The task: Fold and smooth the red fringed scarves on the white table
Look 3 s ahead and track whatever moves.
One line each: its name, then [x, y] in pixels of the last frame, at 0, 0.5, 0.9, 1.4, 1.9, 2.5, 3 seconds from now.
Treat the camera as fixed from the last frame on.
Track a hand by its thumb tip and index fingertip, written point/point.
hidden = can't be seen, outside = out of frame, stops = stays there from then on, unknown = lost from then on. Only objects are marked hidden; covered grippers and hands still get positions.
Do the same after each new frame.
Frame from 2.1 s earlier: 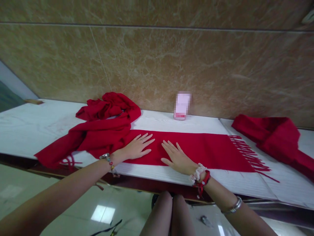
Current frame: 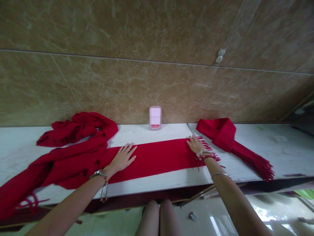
long red fringed scarf: [137, 162] [130, 163] [130, 161] [139, 150] [166, 156] [170, 160] [157, 147]
left hand: [134, 156]/[136, 148] [136, 150]/[139, 146] [139, 147]/[137, 147] [152, 130]/[150, 131] [188, 127]/[189, 129] [191, 137]/[190, 134] [162, 164]/[169, 162]
right hand: [186, 142]/[187, 136] [142, 176]/[140, 171] [142, 171]/[141, 172] [159, 158]/[152, 153] [209, 152]/[200, 146] [208, 160]/[199, 153] [204, 159]/[195, 155]

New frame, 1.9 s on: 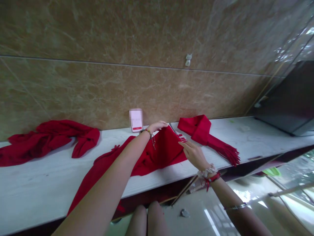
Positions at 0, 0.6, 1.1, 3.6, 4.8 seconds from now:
long red fringed scarf: [147, 157] [153, 161] [138, 150] [120, 158] [126, 153]
left hand: [168, 127]/[168, 128] [171, 136]/[171, 133] [143, 166]/[151, 162] unknown
right hand: [185, 147]/[177, 143] [187, 155]/[179, 150] [183, 155]/[176, 152] [166, 145]/[166, 139] [148, 154]/[145, 152]

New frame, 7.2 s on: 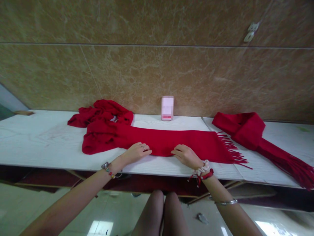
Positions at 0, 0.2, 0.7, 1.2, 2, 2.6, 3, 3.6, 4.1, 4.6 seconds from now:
long red fringed scarf: [155, 142] [155, 141] [155, 136] [150, 135] [149, 136] [149, 137] [149, 138] [150, 140] stops
left hand: [146, 152]/[149, 152] [147, 152]/[150, 152] [159, 147]/[162, 147] [158, 149]/[159, 150] [158, 151]/[159, 152] [158, 155]/[162, 155] [158, 156]/[161, 155] [158, 157]/[161, 156] [157, 157]/[161, 156] [156, 159]/[161, 158]
right hand: [174, 153]/[171, 154] [173, 153]/[171, 154] [175, 150]/[173, 150] [175, 149]/[173, 151] [174, 151]/[171, 152] [163, 143]/[159, 135] [163, 134]/[161, 129] [159, 131]/[159, 130] [157, 130]/[158, 132] [151, 131]/[151, 131]

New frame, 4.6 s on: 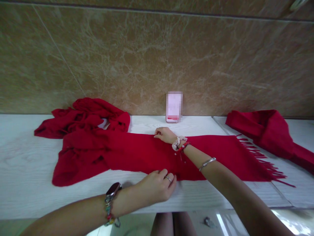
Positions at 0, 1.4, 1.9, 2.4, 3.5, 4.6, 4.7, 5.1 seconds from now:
long red fringed scarf: [155, 155] [160, 161] [161, 161] [157, 158] [156, 153] [157, 148] stops
left hand: [168, 183]/[174, 179] [167, 147]/[165, 137] [166, 150]/[162, 139] [165, 150]/[161, 139] [132, 167]/[146, 162] [135, 154]/[141, 151] [136, 155]/[142, 151] [135, 158]/[139, 153]
right hand: [154, 138]/[155, 138] [173, 146]/[169, 136] [179, 148]/[174, 139] [224, 140]/[219, 134] [164, 174]/[157, 159] [158, 165]/[153, 156] [158, 161]/[154, 158] [158, 157]/[157, 160]

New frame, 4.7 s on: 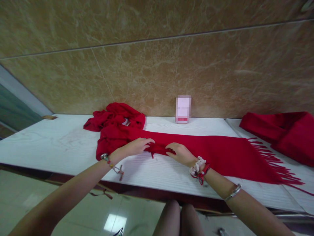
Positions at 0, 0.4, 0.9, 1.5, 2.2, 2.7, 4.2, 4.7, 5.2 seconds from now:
long red fringed scarf: [167, 142] [167, 142] [166, 143] [165, 146] [163, 151] [162, 151] [163, 151] [165, 150] [169, 151]
left hand: [149, 146]/[155, 144] [149, 149]/[152, 146] [144, 152]/[146, 155] [140, 160]/[150, 159] [144, 158]/[148, 157] [145, 161]/[148, 160] [146, 170]/[153, 161] [146, 166]/[153, 161] [166, 142]/[168, 135]
right hand: [167, 153]/[164, 150] [166, 150]/[166, 152] [167, 156]/[163, 157] [167, 165]/[157, 164] [151, 134]/[152, 131] unknown

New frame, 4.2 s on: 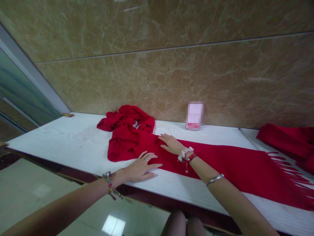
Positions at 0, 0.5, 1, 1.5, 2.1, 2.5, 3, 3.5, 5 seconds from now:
long red fringed scarf: [173, 157] [175, 156] [178, 157] [175, 156] [174, 153] [180, 145] [218, 154] [212, 165] [198, 162]
left hand: [155, 175]/[162, 166] [155, 171]/[162, 166] [175, 147]/[177, 141] [175, 144]/[178, 140] [179, 142]/[177, 141] [190, 131]/[186, 133] [260, 127]/[260, 128] [258, 153]/[263, 155] [249, 162]/[251, 154]
right hand: [161, 146]/[158, 139] [173, 146]/[172, 138] [186, 153]/[186, 143] [180, 172]/[178, 158] [176, 168]/[174, 167] [192, 161]/[186, 156] outside/[296, 165] outside/[295, 193] [272, 170]/[262, 159]

